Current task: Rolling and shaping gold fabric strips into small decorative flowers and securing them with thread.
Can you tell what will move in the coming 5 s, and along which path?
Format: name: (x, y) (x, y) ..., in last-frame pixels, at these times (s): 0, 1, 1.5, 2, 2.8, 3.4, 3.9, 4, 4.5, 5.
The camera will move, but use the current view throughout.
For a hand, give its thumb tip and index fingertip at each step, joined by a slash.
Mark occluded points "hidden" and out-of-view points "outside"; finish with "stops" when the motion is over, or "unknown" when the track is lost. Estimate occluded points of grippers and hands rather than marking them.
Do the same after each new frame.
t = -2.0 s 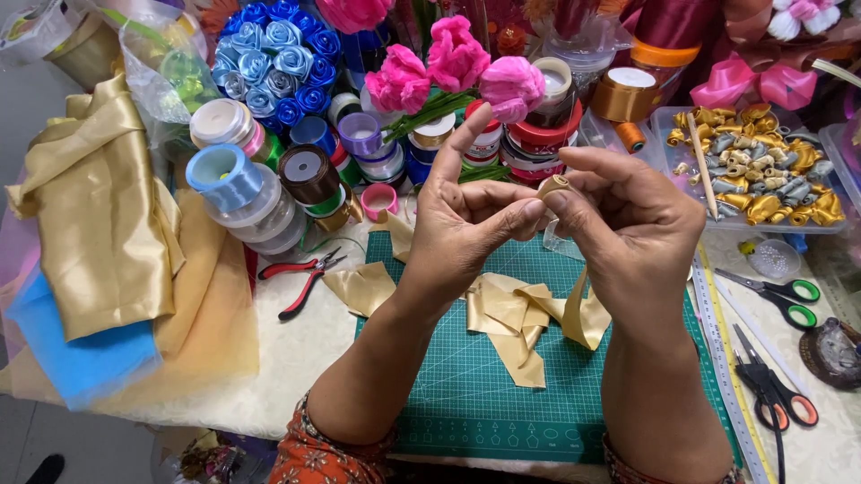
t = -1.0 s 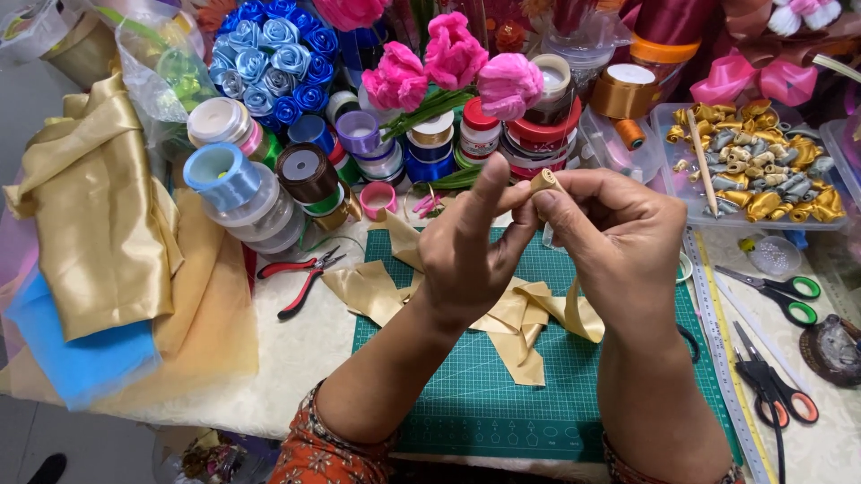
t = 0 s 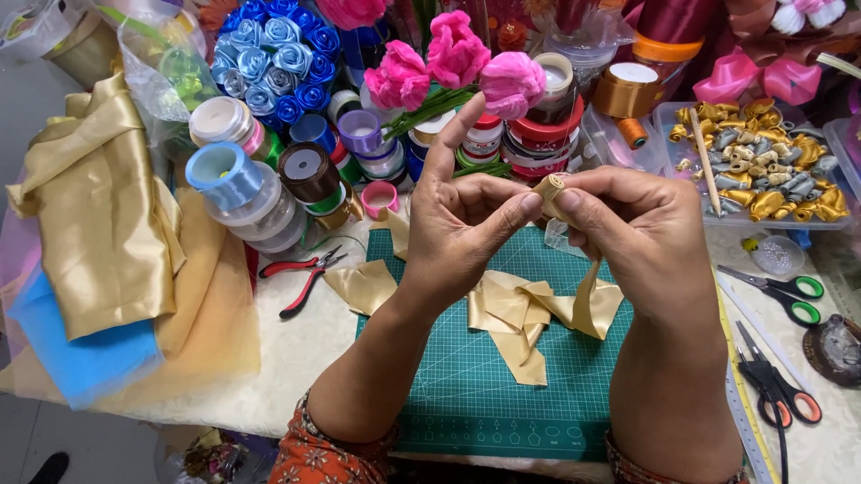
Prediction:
left hand: (536, 201)/(479, 98) (546, 207)/(517, 197) (550, 216)/(504, 107) (536, 197)/(460, 98) (537, 197)/(470, 144) (545, 203)/(529, 197) (546, 220)/(509, 112) (547, 221)/(507, 111) (542, 206)/(461, 134) (544, 213)/(521, 206)
right hand: (564, 194)/(554, 189) (546, 198)/(557, 187) (555, 195)/(557, 195) (544, 194)/(551, 166) (565, 188)/(557, 186) (545, 194)/(553, 185) (561, 206)/(561, 195) (560, 205)/(560, 190) (563, 192)/(559, 188) (547, 197)/(565, 195)

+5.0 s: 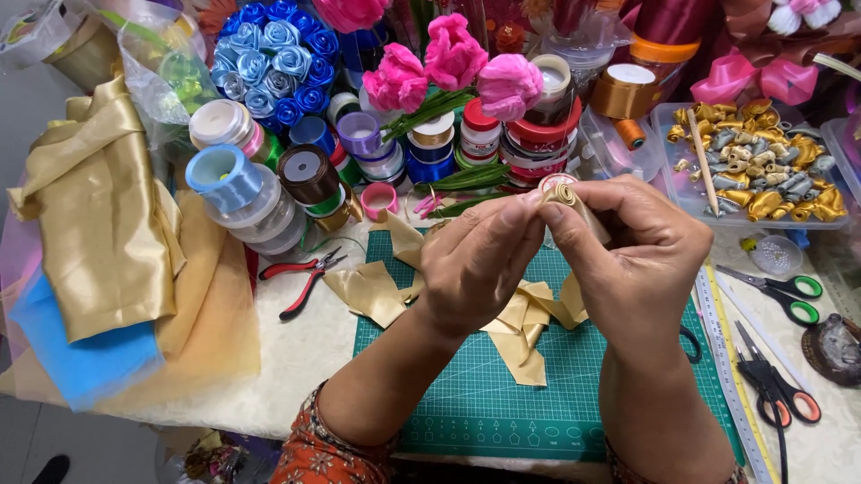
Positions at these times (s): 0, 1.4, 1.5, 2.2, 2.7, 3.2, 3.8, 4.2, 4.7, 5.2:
gold satin strip with rolled rosebud: (560, 198) (548, 193) (546, 192) (549, 188) (533, 182) (544, 185) (536, 177) (533, 175) (557, 212) (561, 216)
left hand: (541, 215)/(518, 208) (543, 215)/(547, 179) (542, 212)/(552, 179) (539, 205)/(552, 190) (528, 201)/(545, 188) (535, 206)/(550, 193) (530, 193)/(538, 182) (523, 194)/(533, 181) (540, 224)/(549, 215) (531, 208)/(559, 208)
right hand: (544, 199)/(562, 196) (552, 192)/(564, 176) (553, 190)/(563, 175) (569, 183)/(584, 190) (554, 198)/(551, 187) (554, 192)/(566, 172) (549, 187)/(571, 180) (542, 195)/(588, 162) (544, 220)/(576, 146) (560, 210)/(582, 151)

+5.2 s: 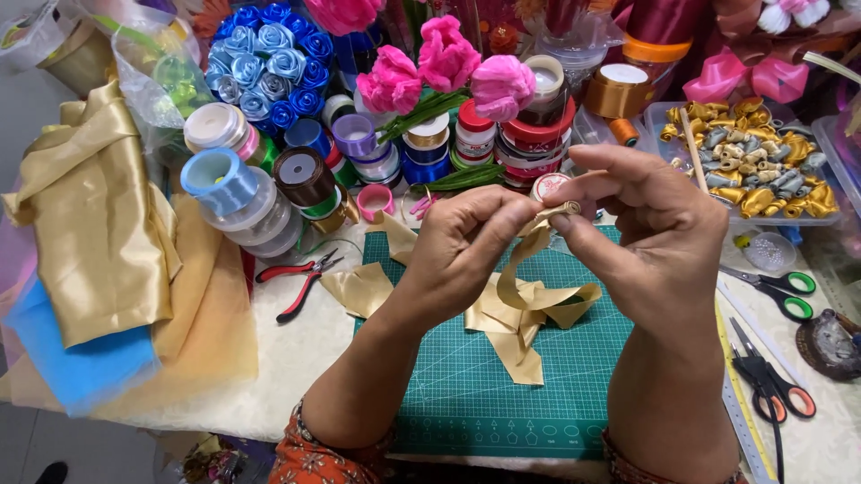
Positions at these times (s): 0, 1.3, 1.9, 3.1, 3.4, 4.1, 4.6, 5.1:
gold satin strip with rolled rosebud: (556, 215) (538, 191) (526, 195) (496, 264) (494, 267) (454, 194) (449, 177) (454, 158)
left hand: (525, 207)/(554, 207) (519, 205)/(536, 195) (517, 209)/(533, 201) (521, 242)/(530, 234) (521, 242)/(529, 232) (444, 202)/(440, 200) (439, 183)/(441, 179) (440, 171)/(451, 174)
right hand: (554, 209)/(575, 150) (541, 203)/(579, 154) (531, 200)/(540, 184) (545, 243)/(529, 231) (544, 238)/(531, 231) (596, 92)/(591, 80) (556, 97)/(564, 110) (580, 74)/(561, 58)

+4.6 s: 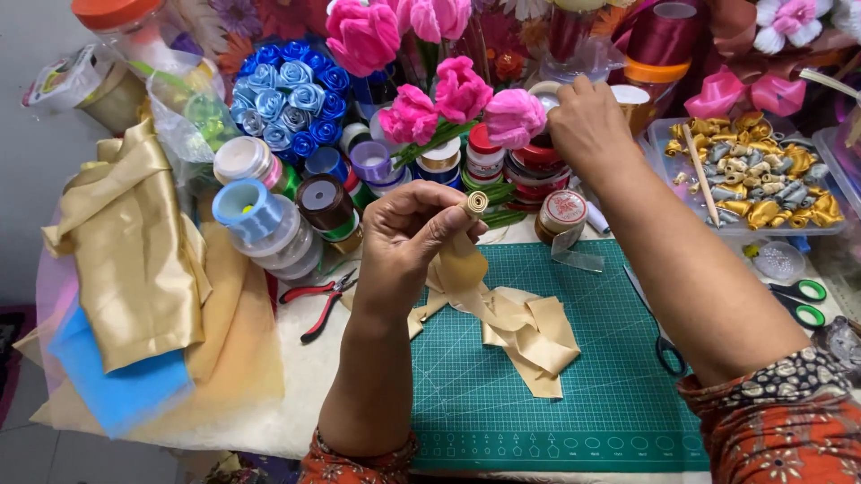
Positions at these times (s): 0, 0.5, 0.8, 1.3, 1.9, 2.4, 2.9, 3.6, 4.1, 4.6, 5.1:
gold satin strip with rolled rosebud: (475, 206) (478, 187) (509, 189) (535, 203) (545, 206) (548, 212) (567, 225) (527, 199) (492, 185) (485, 210) (518, 197)
sewing needle with white thread: hidden hidden (537, 200) (538, 221) (549, 221) (547, 229) (553, 239) (615, 261) (595, 276) (549, 252) (503, 229)
left hand: (466, 211)/(467, 207) (466, 200)/(475, 202) (497, 203)/(503, 203) (523, 216)/(529, 216) (530, 221)/(538, 214) (535, 226)/(540, 220) (556, 246)/(557, 235) (517, 213)/(516, 201) (478, 196)/(481, 196) (479, 216)/(493, 223) (503, 207)/(502, 204)
right hand: (564, 117)/(573, 129) (588, 98)/(570, 84) (552, 208)/(545, 202) (541, 225)/(549, 213) (553, 227)/(558, 213) (550, 230)/(558, 221) (553, 236)/(579, 195) (819, 304)/(798, 314) (784, 257)/(776, 239) (604, 223)/(611, 178) (504, 243)/(502, 219)

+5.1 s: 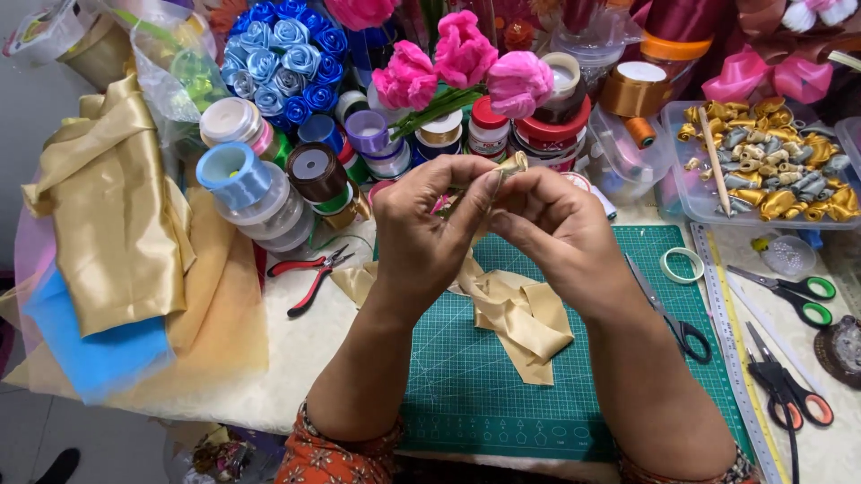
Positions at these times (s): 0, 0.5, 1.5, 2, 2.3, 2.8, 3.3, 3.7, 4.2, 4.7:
gold satin strip with rolled rosebud: (511, 167) (509, 164) (474, 137) (511, 159) (524, 165) (526, 167) (529, 170) (539, 182) (521, 298) (528, 167)
sewing needle with white thread: (495, 204) (494, 200) (558, 200) (517, 197) (519, 194) (521, 195) (522, 193) (526, 194) (548, 198) (621, 250)
left hand: (494, 177)/(494, 175) (493, 167)/(498, 168) (462, 152)/(463, 153) (495, 173)/(500, 177) (507, 179)/(512, 181) (507, 180)/(515, 180) (513, 184)/(517, 182) (524, 193)/(528, 190) (548, 210)/(545, 197) (518, 174)/(514, 174)
right hand: (496, 219)/(495, 194) (498, 217)/(491, 210) (845, 300)/(797, 314) (521, 203)/(523, 203) (525, 194)/(525, 181) (529, 195)/(525, 182) (529, 195)/(528, 185) (531, 201)/(544, 196) (551, 189)/(559, 193) outside/(799, 382)

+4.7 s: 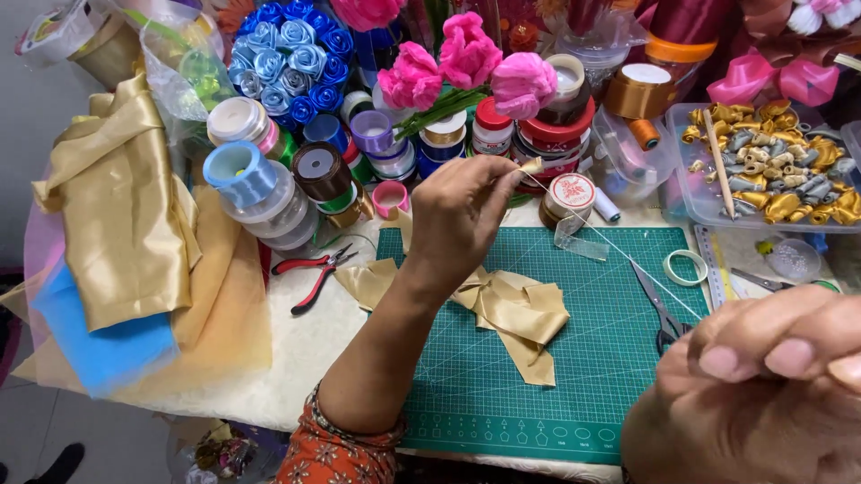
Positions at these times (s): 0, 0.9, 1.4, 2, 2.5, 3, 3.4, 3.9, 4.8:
gold satin strip with rolled rosebud: (529, 168) (538, 174) (548, 178) (522, 298) (582, 264) (522, 199) (516, 195) (522, 198) (541, 213)
sewing needle with white thread: (619, 251) (531, 195) (539, 194) (582, 195) (617, 215) (621, 196) (531, 206) (534, 211) (541, 226)
left hand: (518, 175)/(514, 174) (518, 187)/(522, 182) (531, 197)/(528, 185) (543, 214)/(550, 200) (562, 260)/(568, 256) (510, 208)/(527, 214) (509, 205)/(534, 203) (514, 208)/(540, 208) (521, 219)/(537, 227)
right hand: (858, 373)/(796, 384) (538, 193)/(540, 192) (548, 195)/(552, 196) (548, 197)/(546, 192) (673, 134)/(660, 156) (664, 140)/(674, 159) (549, 209)/(544, 203) (547, 209)/(541, 202) (542, 226)/(550, 217)

